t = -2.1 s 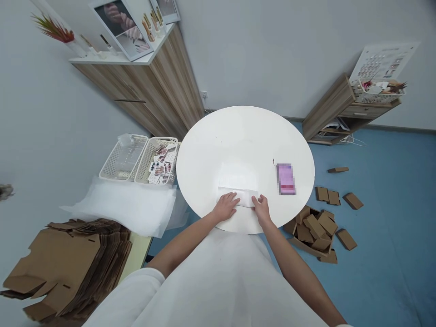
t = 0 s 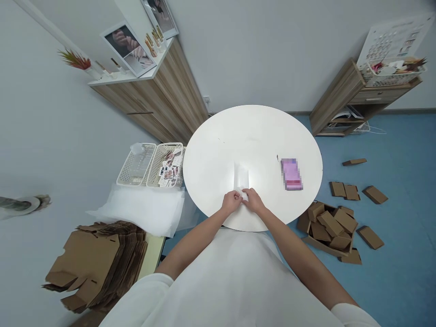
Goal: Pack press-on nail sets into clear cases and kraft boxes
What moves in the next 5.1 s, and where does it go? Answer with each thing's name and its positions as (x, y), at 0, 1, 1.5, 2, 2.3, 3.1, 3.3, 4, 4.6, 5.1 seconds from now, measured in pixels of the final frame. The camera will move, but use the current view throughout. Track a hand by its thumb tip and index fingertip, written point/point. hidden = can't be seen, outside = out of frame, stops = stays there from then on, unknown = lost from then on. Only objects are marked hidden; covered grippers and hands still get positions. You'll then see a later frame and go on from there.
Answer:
white foam-wrapped nail case: (241, 189) (243, 189) (242, 199) (242, 190) (241, 188) (242, 190) (242, 189) (199, 173) (193, 164) (193, 164)
left hand: (240, 199)/(240, 201) (242, 202)/(243, 193) (240, 216)/(241, 196) (237, 195)/(234, 193) (237, 193)/(235, 194) (237, 195)/(236, 188) (236, 196)/(234, 188) (196, 183)/(193, 174) (192, 177)/(187, 167) (191, 177)/(186, 168)
right hand: (245, 201)/(242, 191) (249, 201)/(242, 189) (248, 214)/(241, 199) (246, 190)/(246, 193) (246, 191)/(248, 190) (244, 199)/(246, 190) (244, 196)/(246, 189) (199, 178)/(204, 171) (193, 170)/(197, 163) (194, 174)/(200, 164)

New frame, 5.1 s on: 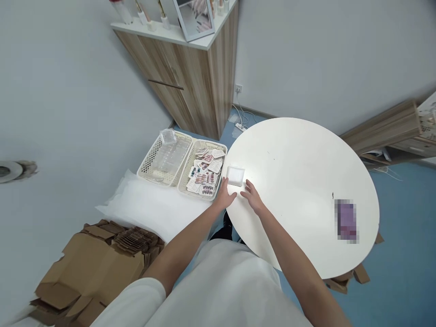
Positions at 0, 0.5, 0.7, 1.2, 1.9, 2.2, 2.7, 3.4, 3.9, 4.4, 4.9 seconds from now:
brown kraft mailer box: (87, 275) (87, 275) (87, 275) (87, 275) (103, 282) (99, 283) (87, 290) (74, 295) (95, 291) (197, 241) (286, 232)
left hand: (236, 194)/(228, 179) (235, 216)/(230, 205) (231, 234)/(228, 225) (168, 280)/(165, 269) (126, 308)/(120, 298) (130, 305)/(121, 294) (117, 304)/(128, 296) outside/(109, 311) outside/(108, 312) (163, 274)/(153, 261) (255, 240)/(253, 229)
right hand: (242, 193)/(247, 179) (253, 221)/(250, 211) (247, 228)/(243, 222) (194, 251)/(193, 243) (138, 251)/(133, 247) (127, 255)/(130, 247) (111, 275)/(119, 254) (112, 289)/(118, 262) (136, 266)/(142, 255) (240, 247)/(236, 226) (323, 253)/(318, 235)

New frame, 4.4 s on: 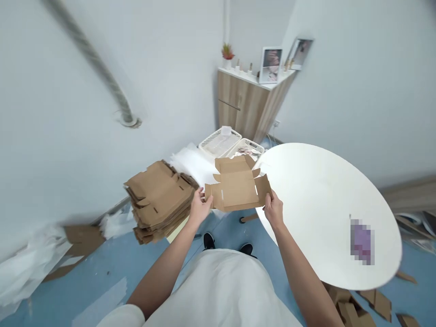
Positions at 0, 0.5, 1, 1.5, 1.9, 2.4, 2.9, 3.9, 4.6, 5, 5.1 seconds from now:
brown kraft mailer box: (237, 185) (302, 210) (307, 216) (307, 216) (305, 217) (307, 216) (306, 216) (296, 214) stops
left hand: (211, 196)/(204, 188) (275, 208)/(275, 202) (282, 208)/(285, 203) (286, 217)/(288, 203) (285, 226)/(291, 222) (291, 224)/(301, 211) (290, 225)/(303, 209) (272, 209)/(271, 199) (283, 219)/(279, 209) (278, 210)/(275, 209) (276, 210)/(275, 209)
right hand: (269, 195)/(266, 187) (332, 234)/(329, 224) (330, 242)/(324, 236) (328, 238)/(336, 235) (329, 215)/(330, 215) (329, 216)/(323, 214) (328, 220)/(328, 215) (297, 236)/(305, 217) (294, 239)/(303, 218) stops

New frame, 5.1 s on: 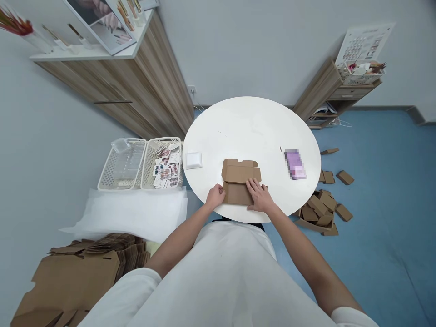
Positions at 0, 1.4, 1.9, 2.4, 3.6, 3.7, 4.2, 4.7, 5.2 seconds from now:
white foam-wrapped nail case: (194, 160) (194, 160) (194, 160) (194, 160) (194, 160) (194, 160) (191, 159) (195, 158) (240, 167)
brown kraft mailer box: (241, 186) (243, 184) (243, 185) (251, 178) (256, 167) stops
left hand: (223, 192)/(223, 191) (237, 204)/(233, 180) (234, 201)/(228, 181) (237, 196)/(237, 185) (218, 187)/(213, 175) (208, 183)/(202, 174) (194, 168)/(186, 162) (194, 168)/(192, 160) (232, 179)/(233, 168)
right hand: (248, 208)/(246, 182) (257, 196)/(260, 188) (260, 195)/(258, 192) (266, 188)/(264, 184) (239, 183)/(239, 171) (228, 183)/(227, 172) (197, 166)/(200, 158) (202, 167)/(204, 159) (247, 175)/(248, 170)

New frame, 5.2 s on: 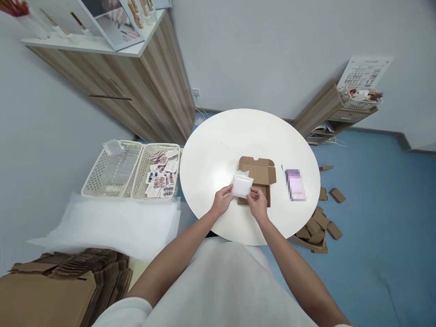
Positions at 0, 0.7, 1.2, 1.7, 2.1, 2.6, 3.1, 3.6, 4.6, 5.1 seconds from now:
white foam-wrapped nail case: (242, 185) (258, 195) (261, 197) (261, 197) hidden hidden hidden hidden hidden hidden
brown kraft mailer box: (257, 184) (257, 184) (254, 185) (257, 189) (258, 196) (255, 198) (257, 200) stops
left hand: (232, 196)/(233, 184) (252, 204)/(252, 201) unknown
right hand: (248, 194)/(250, 188) (258, 204)/(255, 197) (279, 178)/(272, 176) (284, 182)/(271, 178) (282, 191)/(271, 190) (271, 202)/(271, 195) (273, 211)/(271, 198) (277, 195)/(270, 197) (278, 198)/(271, 195) (274, 206)/(270, 196)

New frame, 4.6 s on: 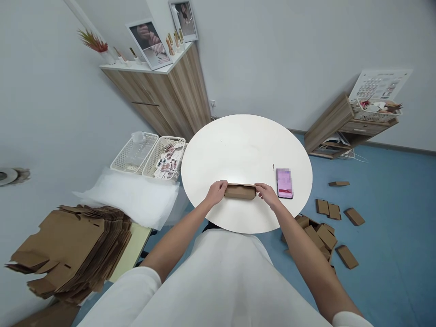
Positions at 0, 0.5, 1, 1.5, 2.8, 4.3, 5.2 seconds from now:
brown kraft mailer box: (240, 192) (240, 192) (233, 201) (234, 203) (401, 268) hidden hidden
left hand: (227, 183)/(229, 183) (227, 191)/(226, 187) (221, 204)/(219, 195) (224, 205)/(226, 194) (387, 274)/(387, 247) (213, 215)/(213, 205) (160, 177)/(158, 172)
right hand: (257, 188)/(254, 186) (255, 196)/(254, 188) (244, 212)/(248, 204) (240, 219)/(247, 206) unknown

